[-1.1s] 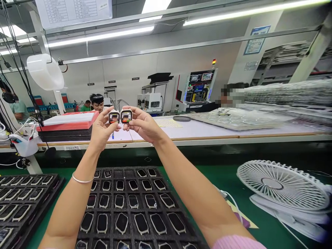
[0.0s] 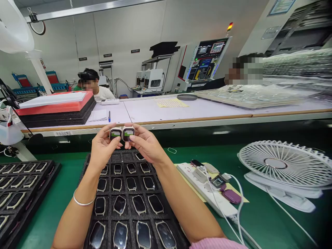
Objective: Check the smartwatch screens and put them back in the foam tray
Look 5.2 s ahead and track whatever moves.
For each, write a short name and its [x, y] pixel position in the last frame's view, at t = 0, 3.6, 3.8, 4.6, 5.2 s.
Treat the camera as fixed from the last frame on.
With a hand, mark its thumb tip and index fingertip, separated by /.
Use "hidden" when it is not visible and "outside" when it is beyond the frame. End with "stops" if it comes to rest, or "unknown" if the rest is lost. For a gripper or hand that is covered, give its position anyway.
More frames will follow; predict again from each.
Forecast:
silver smartwatch: [116, 134] hidden [101, 132] [118, 138] [118, 140]
right hand: [129, 136]/[125, 125] [139, 123]/[129, 130] [139, 125]/[129, 129] [131, 145]/[127, 130] [130, 144]/[128, 132]

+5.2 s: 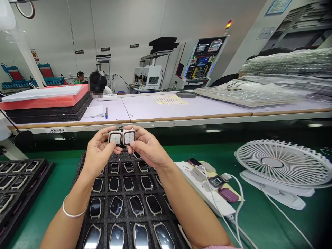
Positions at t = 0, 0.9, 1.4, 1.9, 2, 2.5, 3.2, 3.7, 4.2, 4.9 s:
right hand: [128, 144]/[125, 130] [128, 143]/[125, 129] [130, 136]/[125, 131] [127, 141]/[124, 130] [128, 140]/[125, 131] [127, 141]/[124, 130] [128, 139]/[124, 136] [126, 145]/[126, 131] [128, 139]/[127, 134] [126, 143]/[129, 129]

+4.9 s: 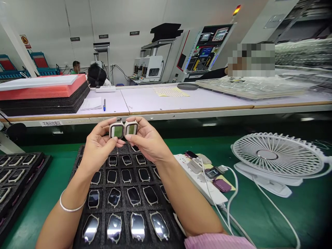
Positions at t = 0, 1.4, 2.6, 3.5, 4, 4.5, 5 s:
silver smartwatch: [131, 129] [132, 127] [127, 130] [124, 147] stops
silver smartwatch: [135, 148] [135, 148] [135, 148] [135, 148] [131, 142] [121, 148] [109, 155]
silver smartwatch: hidden hidden hidden [146, 145] [141, 141] [119, 155] [122, 157]
left hand: [121, 137]/[116, 120] [119, 138]/[117, 117] [119, 138]/[113, 124] [130, 145]/[127, 144] [137, 142]/[132, 141] unknown
right hand: [124, 136]/[128, 122] [129, 130]/[129, 119] [131, 130]/[124, 122] [141, 142]/[142, 142] [140, 141]/[140, 140] [120, 156]/[116, 148] [127, 159]/[119, 150]

